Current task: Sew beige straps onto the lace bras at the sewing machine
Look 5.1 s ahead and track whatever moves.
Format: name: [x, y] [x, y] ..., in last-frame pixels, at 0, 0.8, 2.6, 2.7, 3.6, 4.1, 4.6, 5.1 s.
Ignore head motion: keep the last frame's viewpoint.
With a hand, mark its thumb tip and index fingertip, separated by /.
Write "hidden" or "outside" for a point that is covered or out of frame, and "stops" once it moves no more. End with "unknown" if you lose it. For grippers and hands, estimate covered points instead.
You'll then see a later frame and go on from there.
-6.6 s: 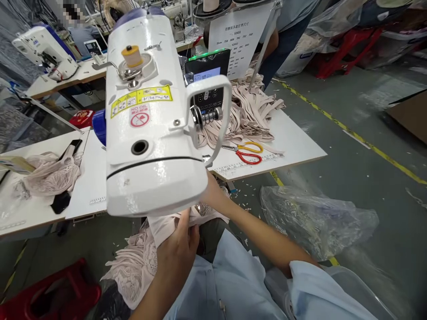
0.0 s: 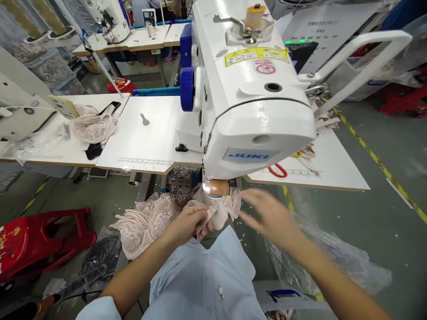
beige lace bra: [218, 208] [222, 217] [209, 193] [211, 192] [211, 190] [211, 190] [224, 204] [243, 213]
left hand: [213, 212]/[213, 222] [206, 255]/[214, 208] [211, 204]/[214, 183] [211, 205]/[214, 183] [211, 206]/[212, 184] [215, 207]/[216, 185] [232, 244]/[227, 209] [221, 229]/[229, 214]
right hand: [240, 204]/[237, 191] [235, 203]/[226, 208] unknown

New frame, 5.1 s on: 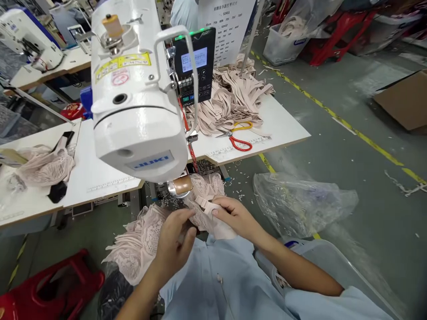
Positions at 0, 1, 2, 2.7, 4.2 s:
beige lace bra: [208, 206] [192, 203] [204, 214] [217, 194] hidden
left hand: [193, 229]/[196, 212] [191, 234]/[192, 243] [215, 245]/[188, 213] [191, 209]/[192, 196] unknown
right hand: [211, 210]/[213, 218] [202, 227]/[198, 230] [209, 203]/[201, 208] [264, 176]/[268, 171] unknown

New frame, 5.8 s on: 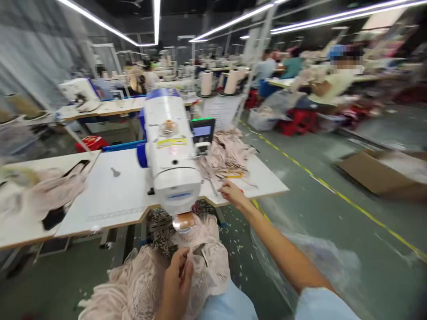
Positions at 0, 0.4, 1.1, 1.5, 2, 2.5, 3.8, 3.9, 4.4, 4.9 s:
beige lace bra: [204, 256] [210, 261] [209, 238] [209, 241] [204, 237] [193, 241] [194, 243] [194, 243] [192, 242] [193, 239]
beige strap: [215, 187] [220, 192] [216, 263] [209, 251] [198, 216] [192, 225] [193, 225] [194, 224] hidden hidden
left hand: [192, 260]/[192, 250] [196, 253]/[200, 251] [213, 270]/[209, 279] [209, 255]/[211, 267] [186, 229]/[189, 219] [182, 236]/[185, 222] [188, 238]/[195, 231] [188, 236]/[194, 230] [187, 227]/[193, 223] [187, 226]/[194, 222]
right hand: [217, 183]/[215, 183] [217, 216]/[218, 214] [208, 277]/[212, 273] [222, 270]/[202, 260] [200, 209]/[200, 212] [192, 202]/[191, 203] [189, 203]/[195, 208] [189, 203]/[196, 209] [188, 203]/[190, 207] [190, 201]/[191, 205]

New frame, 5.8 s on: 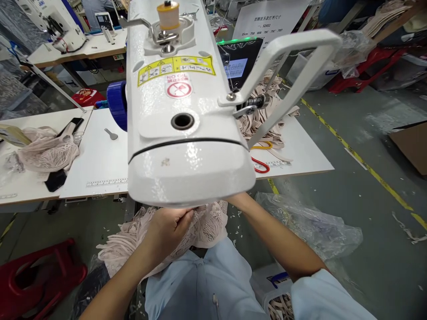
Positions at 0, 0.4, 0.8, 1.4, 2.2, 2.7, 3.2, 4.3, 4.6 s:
beige lace bra: [198, 228] [201, 226] [199, 227] [200, 225] [196, 227] [197, 226] [198, 226] [202, 222] [204, 220]
beige strap: hidden hidden hidden hidden hidden hidden hidden [203, 196] [195, 188]
left hand: [192, 211]/[199, 207] [186, 215]/[194, 207] [181, 214]/[188, 208] [186, 215]/[193, 207] [183, 210]/[190, 203] [183, 208]/[190, 203] [180, 209]/[186, 204] [184, 205]/[188, 200] [182, 205]/[179, 199]

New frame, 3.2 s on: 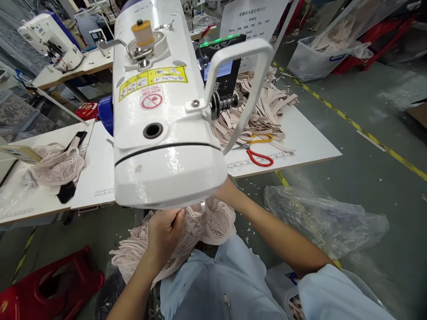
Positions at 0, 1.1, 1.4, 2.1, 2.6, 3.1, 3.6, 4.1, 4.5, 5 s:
scissors with red and yellow handles: [255, 149] [255, 149] [255, 149] [255, 149] [255, 149] [255, 149] [255, 149] [252, 151] [259, 170] [238, 248]
beige lace bra: [202, 226] [205, 222] [207, 220] [226, 250] [217, 233] [218, 231] [222, 240] [220, 242] [215, 240] [215, 234]
beige strap: hidden [205, 196] [196, 189] [218, 220] [208, 226] [208, 226] [207, 226] [203, 223] [204, 225] [209, 226]
left hand: [183, 211]/[189, 205] [186, 207]/[191, 201] [184, 206]/[181, 201] [220, 243]/[222, 243] [211, 236]/[215, 243] [208, 235]/[214, 239] [207, 232]/[209, 234] [205, 229]/[206, 237] [204, 229]/[209, 232] [208, 227]/[215, 232]
right hand: [197, 177]/[193, 178] [198, 176]/[196, 174] [199, 175]/[197, 175] [219, 213]/[221, 218] [217, 239]/[211, 230] [219, 241]/[210, 230] [256, 171]/[251, 159] [255, 156]/[255, 146] [261, 175]/[267, 162] [245, 256]/[240, 241]

